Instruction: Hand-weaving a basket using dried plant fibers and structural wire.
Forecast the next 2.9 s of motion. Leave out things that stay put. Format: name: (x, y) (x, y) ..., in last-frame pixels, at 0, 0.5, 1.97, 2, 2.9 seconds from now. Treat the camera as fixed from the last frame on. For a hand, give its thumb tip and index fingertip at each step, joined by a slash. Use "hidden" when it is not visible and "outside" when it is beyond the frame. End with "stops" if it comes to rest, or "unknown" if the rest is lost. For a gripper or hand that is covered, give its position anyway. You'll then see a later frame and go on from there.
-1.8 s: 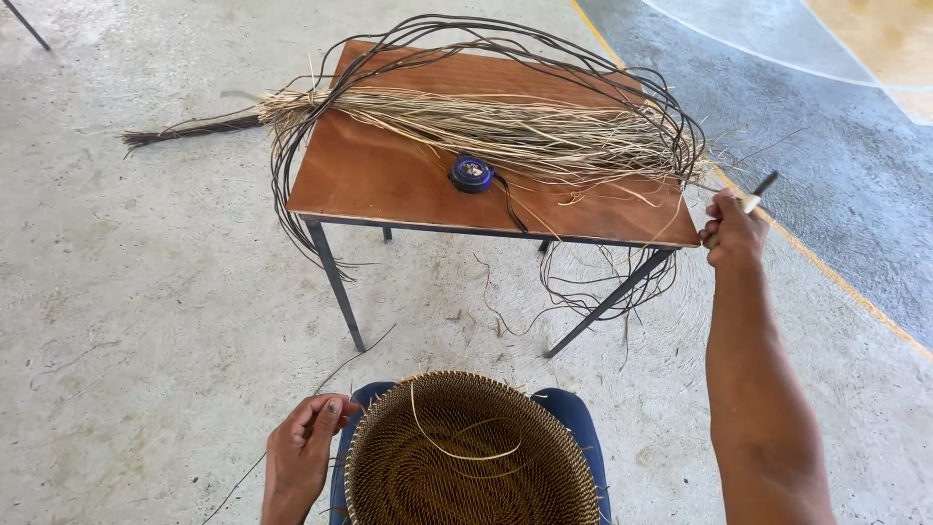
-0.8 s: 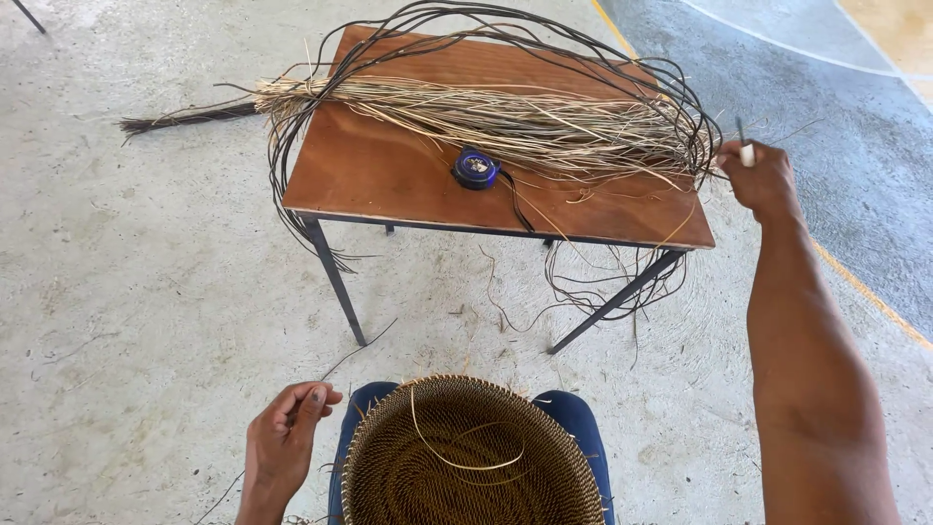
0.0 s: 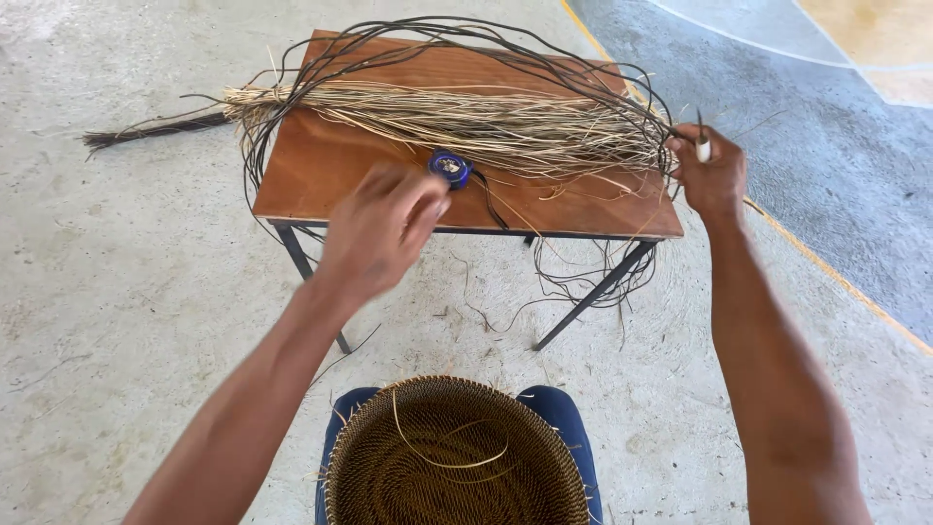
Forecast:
small knife with white-wrapped handle: (703, 149) (712, 168) (865, 229) (865, 228) (918, 256)
long dark fiber strand: (674, 134) (685, 156) (822, 207) (823, 206) (854, 217)
left hand: (439, 205)/(437, 196) (463, 89)/(493, 32) (423, 98)/(438, 68) (423, 97)/(437, 68) (452, 84)/(466, 36)
right hand: (672, 139)/(678, 129) (691, 160)/(692, 141) (834, 218)/(826, 219) (834, 215)/(825, 217) (870, 233)/(857, 229)

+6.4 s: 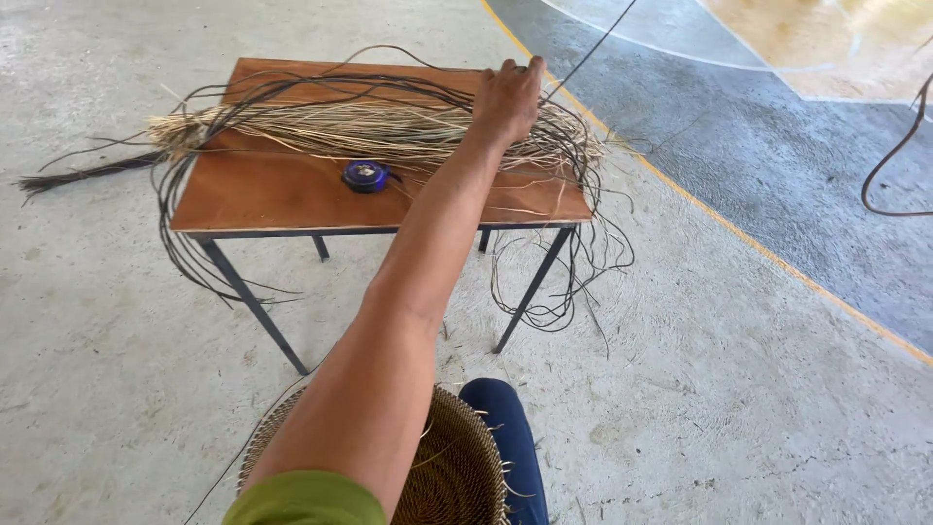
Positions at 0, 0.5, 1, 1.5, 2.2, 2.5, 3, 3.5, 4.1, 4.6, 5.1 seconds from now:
long dark fiber strand: hidden (646, 53) hidden hidden (467, 224) (527, 335) (559, 428) (565, 453) (557, 446) stops
left hand: (529, 92)/(540, 69) (581, 98)/(568, 101) unknown

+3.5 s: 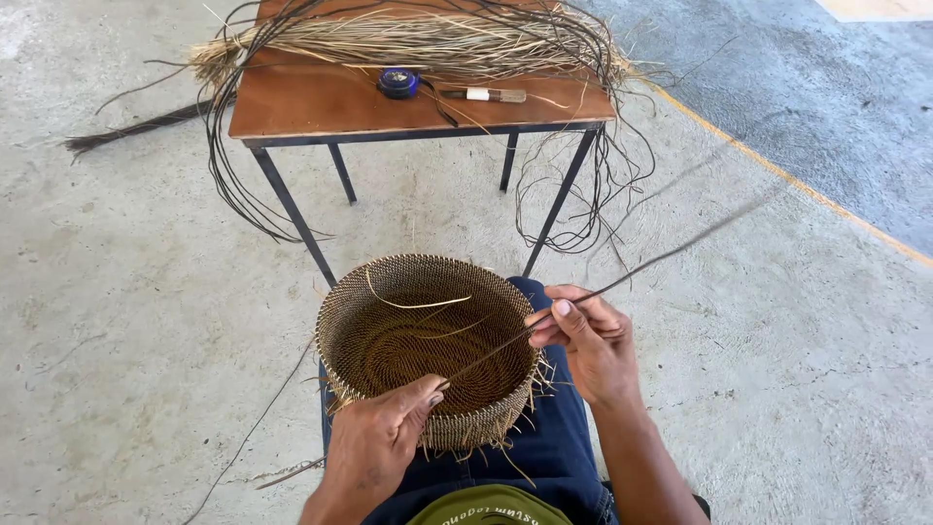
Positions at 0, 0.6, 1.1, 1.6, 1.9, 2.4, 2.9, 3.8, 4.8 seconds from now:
long dark fiber strand: (590, 296) (584, 283) (583, 280) (578, 281) (569, 292) (583, 297) (588, 314) (518, 292) (540, 305)
left hand: (431, 401)/(435, 375) (464, 378)/(460, 350) (469, 385)/(473, 358) (470, 391)/(475, 374) (474, 381)/(478, 374) (510, 355)/(513, 323) (511, 367)/(519, 338) (432, 384)/(437, 359) (473, 372)/(473, 355)
right hand: (566, 305)/(552, 288) (531, 323)/(517, 309) (538, 317)/(520, 300) (543, 316)/(522, 299) (548, 310)/(529, 304) (585, 295)/(569, 284) (579, 317)/(561, 301) (514, 298)/(500, 289) (523, 320)/(512, 298)

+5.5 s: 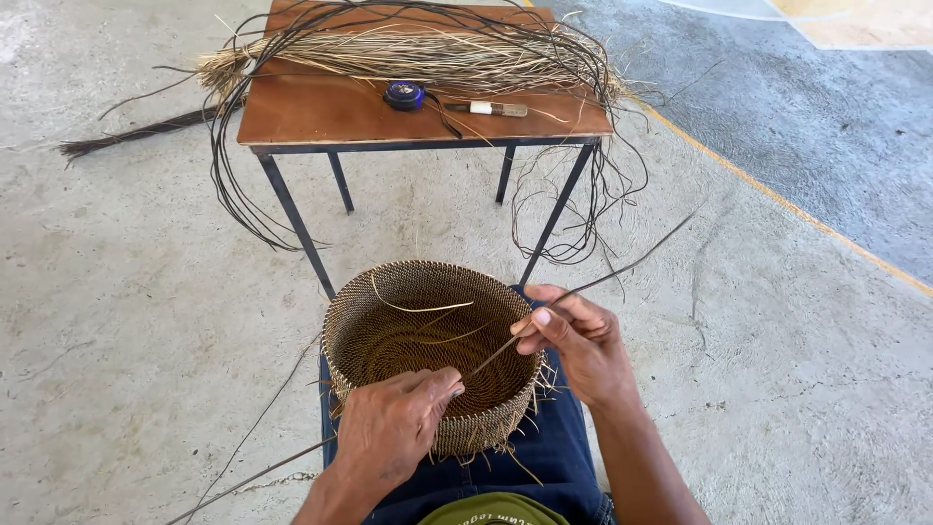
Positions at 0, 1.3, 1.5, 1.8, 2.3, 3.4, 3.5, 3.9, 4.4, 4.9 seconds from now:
long dark fiber strand: (548, 306) (544, 321) (541, 325) (553, 315) (580, 301) (602, 319) (594, 331) (582, 341) (582, 332) (588, 322)
left hand: (451, 395)/(455, 374) (510, 388)/(494, 395) (502, 394)/(491, 400) (496, 394)/(484, 405) (508, 413)/(501, 443) (484, 410)/(482, 426) (504, 412)/(501, 420) (499, 437)/(502, 431) (475, 439)/(474, 438) (474, 421)/(468, 431)
right hand: (541, 315)/(526, 300) (532, 337)/(516, 323) (528, 341)/(514, 326) (538, 329)/(523, 312) (566, 325)/(552, 310) (601, 325)/(582, 328) (588, 338)/(564, 335) (572, 352)/(547, 338) (576, 339)/(557, 327) (588, 323)/(567, 310)

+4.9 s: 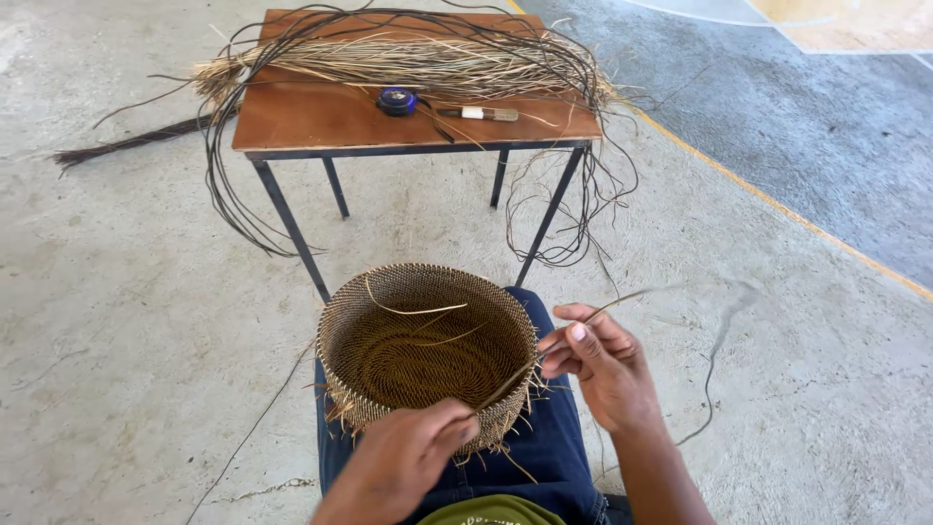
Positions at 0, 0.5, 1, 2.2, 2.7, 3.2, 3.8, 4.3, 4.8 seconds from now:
long dark fiber strand: (580, 325) (580, 337) (592, 327) (627, 316) (623, 315) (617, 318) (608, 356) (610, 369) (639, 351)
left hand: (468, 425)/(462, 435) (492, 413)/(485, 410) (475, 410)/(468, 391) (442, 444)/(441, 422) (412, 459)/(418, 435) (392, 464)/(398, 445) (528, 436)/(522, 447) (548, 426)/(538, 408) (539, 433)/(537, 425)
right hand: (581, 327)/(560, 313) (576, 345)/(550, 328) (589, 327)/(578, 300) (624, 319)/(617, 289) (615, 321)/(605, 306) (615, 324)/(600, 313) (605, 362)/(586, 354) (600, 373)/(580, 357) (640, 350)/(618, 325)

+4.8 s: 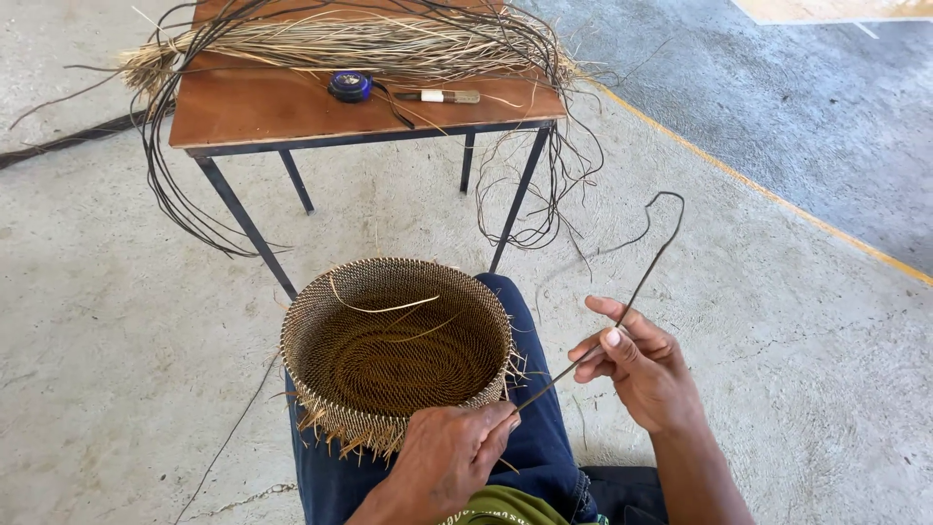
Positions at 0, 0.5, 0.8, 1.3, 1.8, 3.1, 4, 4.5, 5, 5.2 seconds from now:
long dark fiber strand: (609, 332) (600, 324) (597, 319) (599, 309) (577, 333) (615, 297) (632, 276) (580, 271) (553, 306) (550, 316)
left hand: (513, 422)/(512, 414) (517, 426)/(518, 440) (506, 433)/(512, 466) (517, 444)/(513, 471) (538, 421)/(520, 439) (490, 466)/(485, 455) (456, 476)/(449, 457) (325, 397)/(336, 388) (516, 337)/(506, 340) (526, 346)/(506, 356)
right hand: (610, 331)/(589, 307) (603, 324)/(579, 303) (603, 323)/(582, 297) (606, 316)/(588, 301) (587, 335)/(567, 342) (607, 307)/(594, 283) (639, 276)/(624, 248) (600, 270)/(582, 260) (595, 299)/(568, 299) (616, 299)/(583, 299)

